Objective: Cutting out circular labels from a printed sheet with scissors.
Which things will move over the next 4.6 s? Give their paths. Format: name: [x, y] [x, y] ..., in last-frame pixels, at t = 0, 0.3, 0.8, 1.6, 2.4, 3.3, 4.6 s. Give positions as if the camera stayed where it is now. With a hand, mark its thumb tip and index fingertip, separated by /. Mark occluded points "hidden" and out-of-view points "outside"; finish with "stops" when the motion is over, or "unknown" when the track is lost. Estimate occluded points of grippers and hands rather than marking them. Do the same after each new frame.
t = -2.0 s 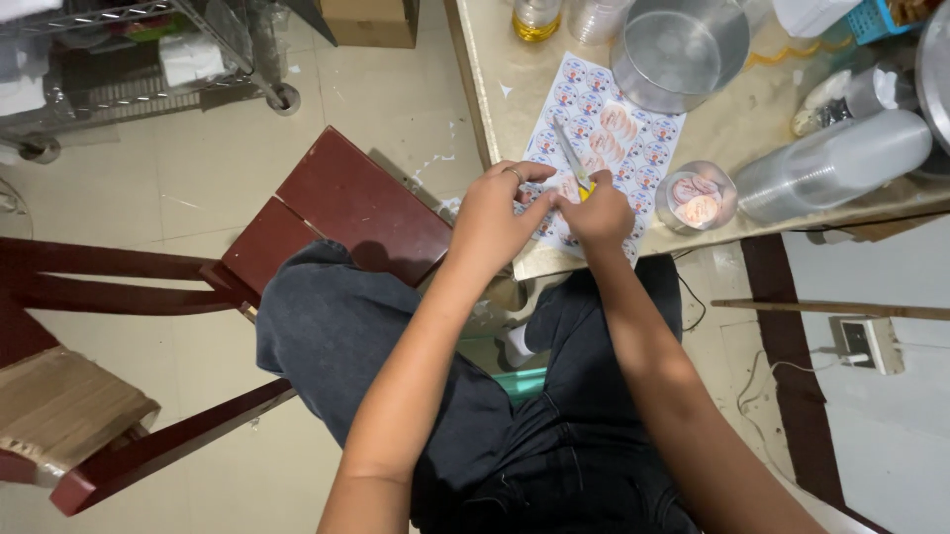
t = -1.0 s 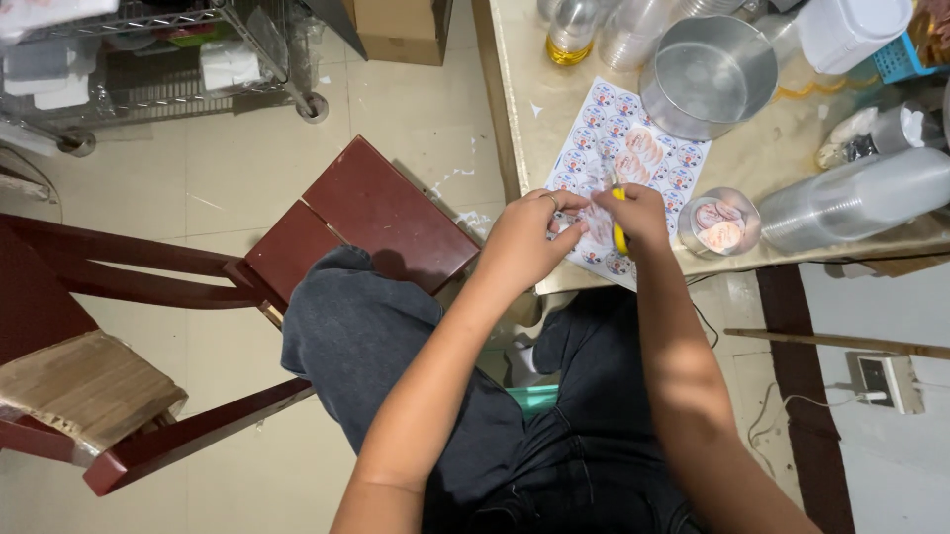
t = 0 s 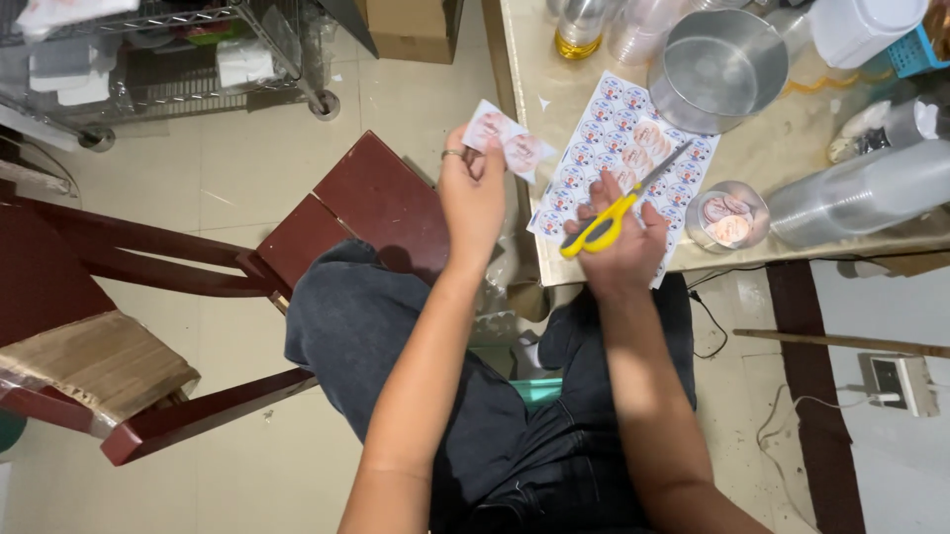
yellow-handled scissors: [631, 197] [628, 199] [599, 212] [569, 223] [556, 217] [566, 208] [568, 206]
white paper strip with round pink labels: [505, 142] [497, 161] [501, 138] [479, 108] [520, 140] [527, 159] [524, 169]
left hand: [495, 142]/[487, 123] [487, 155]/[435, 113] [510, 163]/[489, 116] [488, 145]/[482, 124] [529, 173]/[531, 152] [548, 189]/[541, 174] [552, 194]/[543, 183]
right hand: [644, 200]/[608, 175] [613, 214]/[603, 195] [609, 217]/[588, 230] [580, 281]/[559, 225] [553, 274]/[537, 218] [579, 251]/[541, 218] [564, 234]/[539, 226]

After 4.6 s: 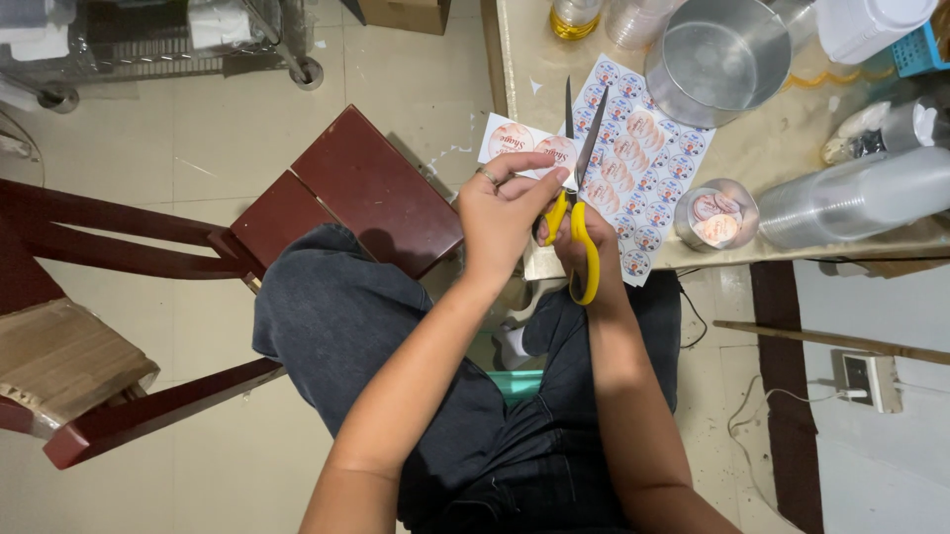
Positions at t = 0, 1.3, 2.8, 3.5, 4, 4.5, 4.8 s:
right hand: [569, 219]/[542, 210] [609, 240]/[538, 198] [590, 242]/[543, 206] [584, 231]/[540, 211] [578, 232]/[547, 229] [585, 225]/[548, 203] [586, 239]/[551, 212]

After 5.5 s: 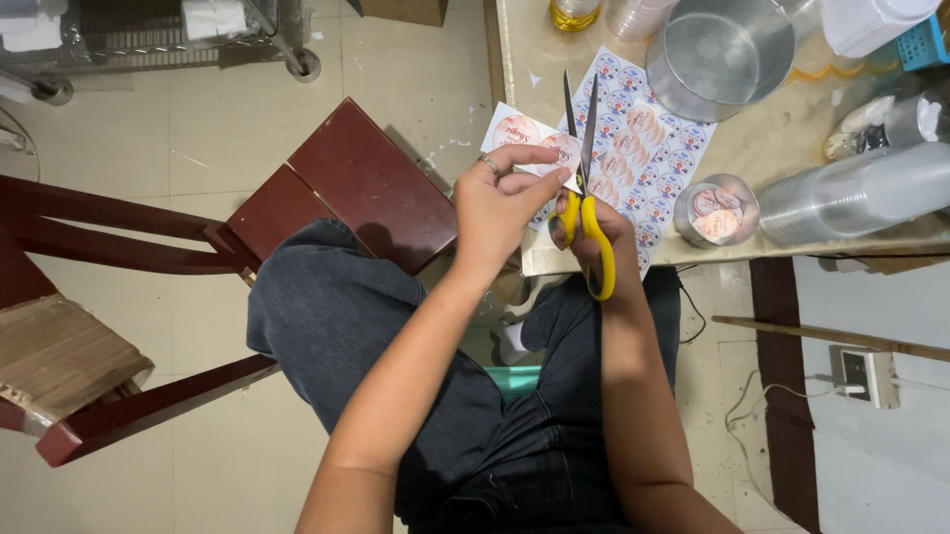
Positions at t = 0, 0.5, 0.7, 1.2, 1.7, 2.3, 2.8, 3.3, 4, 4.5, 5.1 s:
left hand: [560, 177]/[554, 159] [562, 177]/[555, 158] [560, 176]/[552, 157] [555, 172]/[548, 146] [560, 172]/[554, 145] [556, 176]/[553, 145] [553, 176]/[551, 149] [557, 169]/[551, 136] stops
right hand: [586, 229]/[560, 209] [589, 228]/[560, 212] [591, 240]/[556, 206] [578, 231]/[555, 207] [584, 231]/[553, 210] [569, 229]/[556, 208] [587, 243]/[559, 206] [574, 242]/[554, 205] [574, 241]/[549, 199] [573, 242]/[567, 200] [561, 236]/[565, 217]

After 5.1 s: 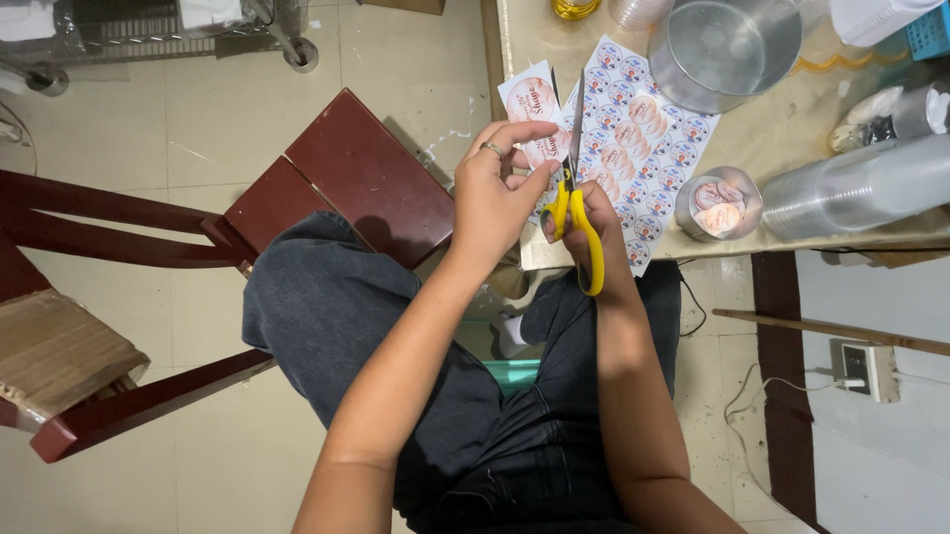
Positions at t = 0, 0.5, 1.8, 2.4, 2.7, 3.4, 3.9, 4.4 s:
right hand: [564, 230]/[568, 211] [584, 227]/[564, 206] [585, 229]/[567, 193] [591, 230]/[566, 192] [597, 235]/[568, 196] [593, 235]/[573, 196] [568, 225]/[574, 197] [589, 246]/[583, 199]

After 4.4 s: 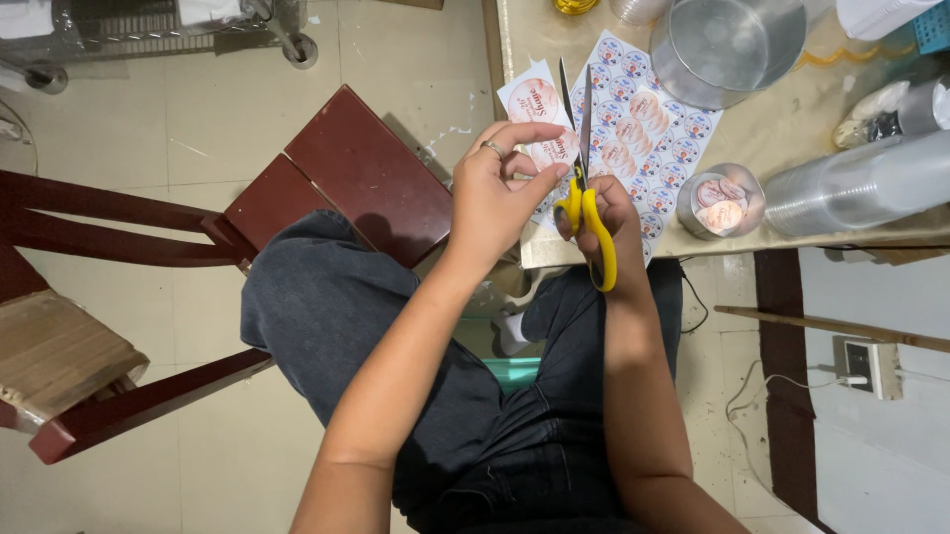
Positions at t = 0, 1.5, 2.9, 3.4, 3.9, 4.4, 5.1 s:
yellow-handled scissors: [580, 175] [588, 185] [601, 185] [650, 153] [670, 150] [575, 183] [577, 178]
white paper strip with round pink labels: [540, 120] [551, 131] [533, 103] [563, 124] [575, 155] [538, 107] [557, 118]
left hand: [561, 170]/[555, 136] [559, 187]/[561, 147] [529, 158]/[523, 135] [546, 174]/[555, 137] [559, 190]/[565, 161] [538, 154]/[529, 114] [555, 163]/[548, 126]
right hand: [590, 243]/[585, 196] [592, 247]/[600, 199] [616, 245]/[606, 201] [600, 200]/[621, 167] [614, 193]/[627, 179] [579, 248]/[567, 195] [580, 246]/[572, 192]

